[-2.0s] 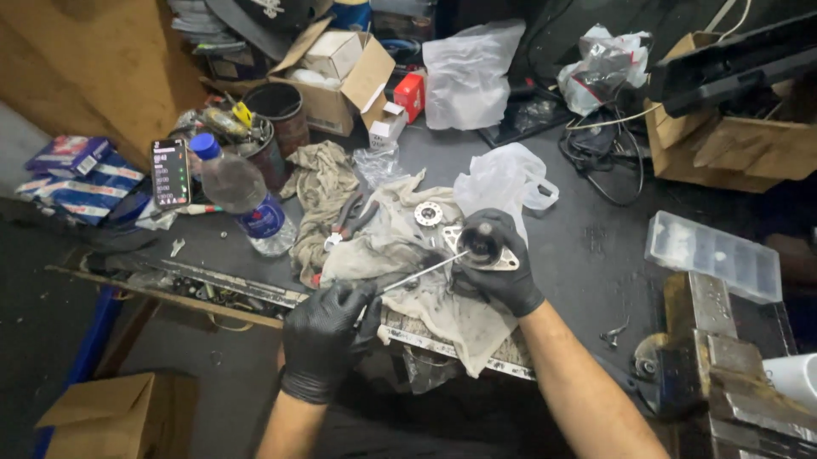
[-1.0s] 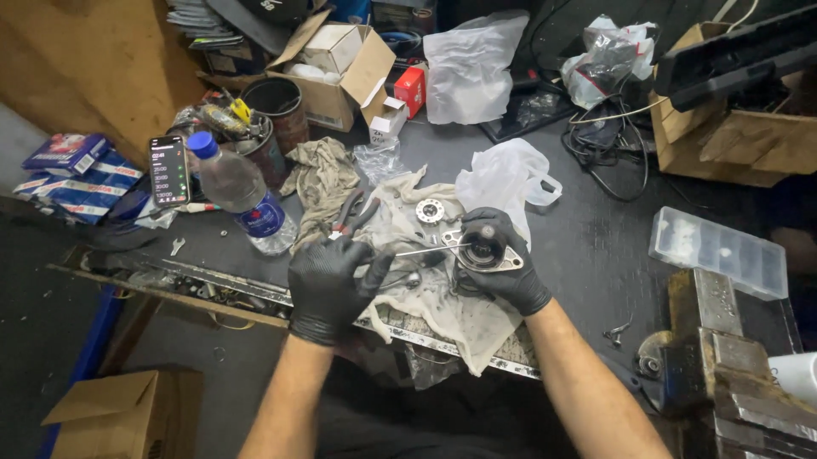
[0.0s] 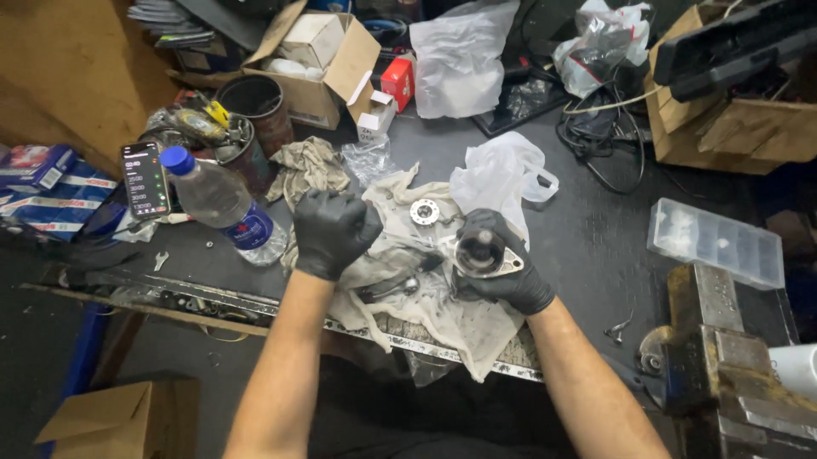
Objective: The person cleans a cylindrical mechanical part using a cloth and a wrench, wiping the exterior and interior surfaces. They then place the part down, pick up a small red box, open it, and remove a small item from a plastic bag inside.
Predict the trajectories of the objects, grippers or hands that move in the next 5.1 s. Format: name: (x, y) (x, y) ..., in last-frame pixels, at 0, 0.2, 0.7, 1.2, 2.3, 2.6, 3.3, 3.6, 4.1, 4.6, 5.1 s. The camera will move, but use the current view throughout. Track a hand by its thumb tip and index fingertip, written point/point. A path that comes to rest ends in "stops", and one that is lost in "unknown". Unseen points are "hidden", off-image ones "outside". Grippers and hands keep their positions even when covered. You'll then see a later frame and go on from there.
cylindrical metal starter motor: (481, 258) (478, 253) (481, 256) (481, 261) (476, 257) (479, 260) (470, 269) (472, 270) (475, 276) (469, 279) (469, 272)
long thin screwdriver: (390, 258) (389, 256) (409, 289) (402, 282) (393, 276) (391, 276) (377, 269) (382, 286) (387, 275) (378, 282) (402, 316)
left hand: (372, 205)/(360, 219) (377, 242)/(349, 254) (401, 294)/(366, 319) (385, 272)/(359, 297) (358, 263)/(346, 293) (358, 262)/(344, 291) (338, 246)/(325, 266) (341, 272)/(327, 298) (354, 253)/(334, 274) (334, 267)/(320, 286) (401, 322)/(371, 339)
right hand: (448, 258)/(456, 232) (448, 265)/(459, 225) (460, 265)/(467, 232) (456, 283)/(470, 234) (451, 271)/(466, 230) (445, 262)/(464, 233) (445, 287)/(445, 247) (448, 289)/(454, 245) (455, 305)/(456, 258) (450, 313)/(447, 262) (449, 293)/(450, 254)

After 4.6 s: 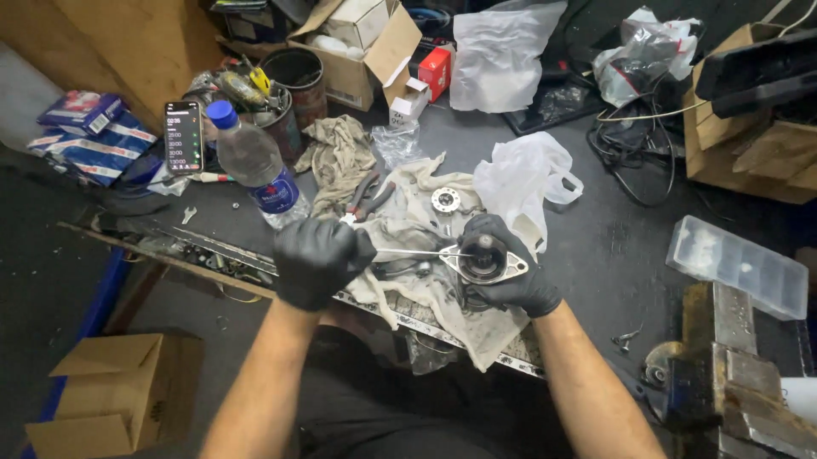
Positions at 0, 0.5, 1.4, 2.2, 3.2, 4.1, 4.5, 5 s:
long thin screwdriver: (393, 251) (412, 287) (406, 287) (396, 259) (397, 260) (349, 203) (377, 205) (377, 205)
grease-stained off-white wiping cloth: (393, 240) (393, 240) (393, 240) (393, 240) (393, 240) (393, 240) (356, 246) (438, 271)
left hand: (353, 230)/(337, 248) (411, 292)/(380, 305) (385, 298)/(368, 312) (384, 261)/(348, 263) (385, 255)/(356, 254) (336, 228)/(324, 232) (428, 249)/(422, 232) (452, 271)/(446, 238)
right hand: (460, 292)/(463, 243) (461, 272)/(467, 234) (460, 289)/(465, 239) (462, 289)/(461, 243) (465, 297)/(461, 244) (451, 287)/(460, 240) (449, 277)/(460, 241) (456, 287)/(463, 236)

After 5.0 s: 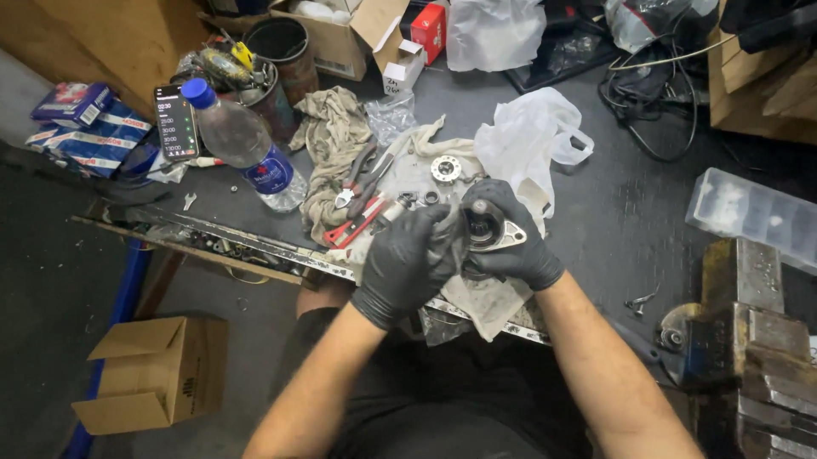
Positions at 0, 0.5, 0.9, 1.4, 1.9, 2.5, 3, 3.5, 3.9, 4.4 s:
cylindrical metal starter motor: (483, 229) (482, 225) (482, 226) (483, 228) (479, 226) (483, 222) (477, 222) (472, 223) (475, 218) (456, 213)
grease-stained off-white wiping cloth: (443, 245) (445, 254) (450, 261) (454, 261) (447, 276) (470, 279) (486, 277) (414, 249) (471, 270) (426, 262)
left hand: (457, 244)/(448, 210) (458, 252)/(464, 227) (468, 248)/(470, 238) (473, 257)/(469, 246) (445, 265)/(460, 230) (470, 237)/(469, 225) (503, 203)/(484, 198) (336, 179)/(373, 187) (473, 266)/(478, 255) (426, 225)/(406, 222)
right hand: (461, 260)/(466, 207) (454, 248)/(459, 204) (455, 254)/(460, 203) (457, 258)/(461, 207) (458, 256)/(461, 209) (453, 249)/(465, 200) (444, 240)/(460, 190) (457, 236)/(469, 169) (463, 244)/(474, 176) (449, 253)/(462, 180)

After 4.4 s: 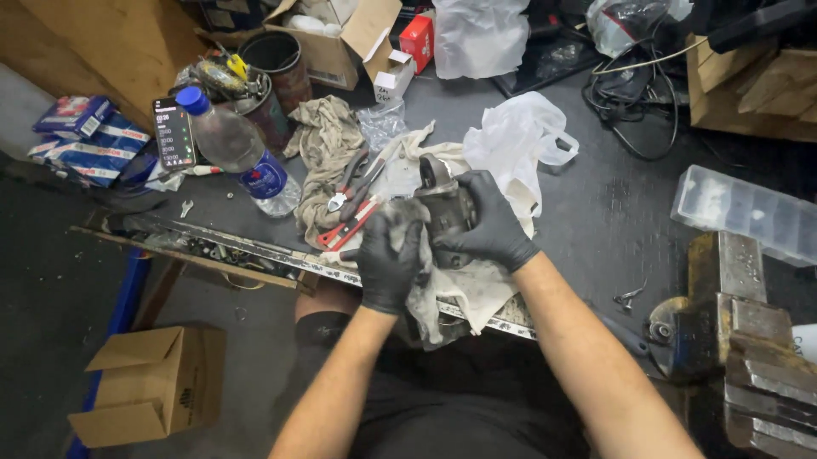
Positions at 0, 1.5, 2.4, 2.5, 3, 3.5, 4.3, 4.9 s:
grease-stained off-white wiping cloth: (416, 261) (405, 243) (416, 282) (412, 281) (413, 277) (403, 275) (424, 289) (431, 289)
left hand: (415, 224)/(396, 223) (381, 188)/(387, 182) (419, 228)/(424, 224) (410, 236)/(412, 236) (417, 225)/(417, 230) (397, 220)/(405, 225) (416, 267)/(410, 253) (431, 279)/(436, 257)
right hand: (439, 253)/(450, 182) (460, 190)/(454, 185) stops

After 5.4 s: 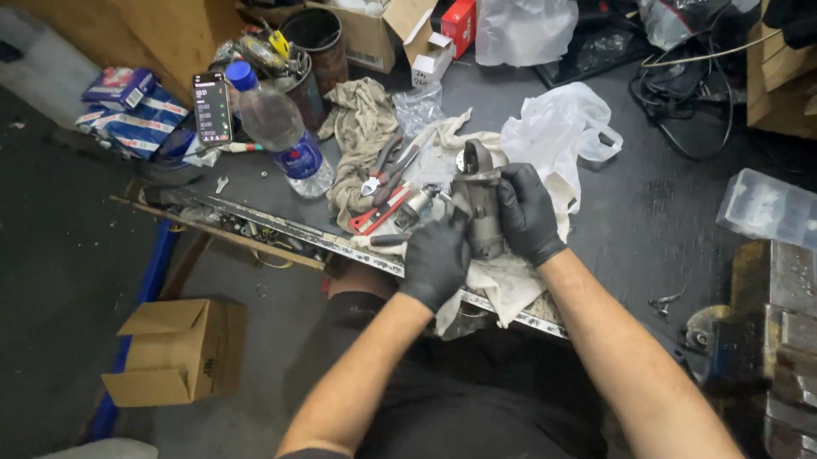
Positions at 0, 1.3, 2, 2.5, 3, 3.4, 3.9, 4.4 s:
cylindrical metal starter motor: (479, 201) hidden (457, 194) (457, 194) (477, 186) (477, 157) (491, 176) (491, 174)
grease-stained off-white wiping cloth: (451, 293) (465, 211) (429, 249) (436, 259) (441, 230) (392, 239) (399, 243) (444, 252)
left hand: (466, 241)/(464, 212) (404, 228)/(407, 226) (419, 254)/(414, 245) (425, 233)/(424, 225) (460, 191)/(454, 172) (496, 197)/(492, 196) (500, 208)/(494, 202) (507, 217)/(492, 197)
right hand: (502, 180)/(497, 175) (490, 198)/(517, 216) (463, 312)/(470, 247) (456, 215)/(457, 201) (454, 217)/(488, 162) (468, 206)/(487, 162) (468, 221)/(496, 168) (466, 220)/(497, 171)

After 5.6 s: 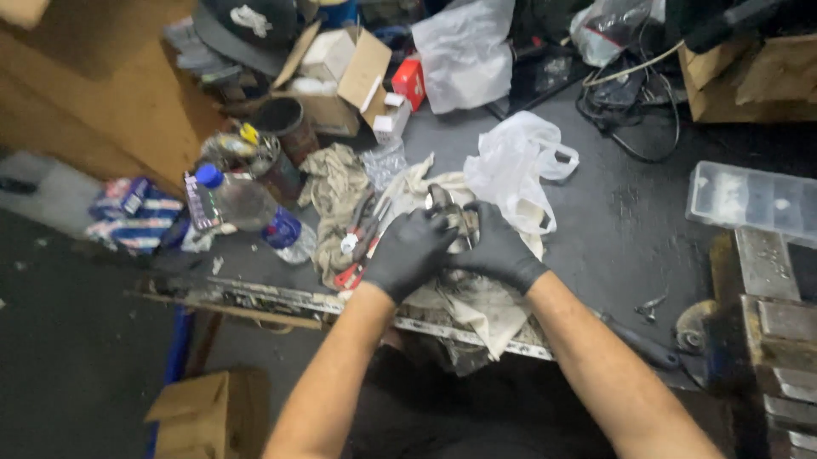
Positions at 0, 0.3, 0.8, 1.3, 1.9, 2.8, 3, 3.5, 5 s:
cylindrical metal starter motor: (456, 229) (455, 230) (460, 227) (454, 228) (451, 208) (447, 235) (463, 233) (459, 238) (424, 248)
grease-stained off-white wiping cloth: (421, 287) (401, 296) (408, 294) (404, 300) (438, 292) (402, 294) (420, 283) (442, 195) (412, 260)
left hand: (460, 263)/(449, 242) (432, 250)/(434, 240) (448, 254)/(453, 246) (453, 257)/(457, 249) (473, 237)/(468, 239) (408, 246)/(422, 225) (456, 226)/(467, 198) (473, 185)/(475, 187) (414, 279)/(419, 251)
right hand: (441, 264)/(467, 209) (440, 260)/(470, 211) (443, 263)/(468, 210) (441, 264)/(467, 209) (460, 248)/(472, 206) (445, 267)/(468, 211) (438, 263)/(465, 209) (435, 254)/(464, 202) (439, 262)/(444, 224)

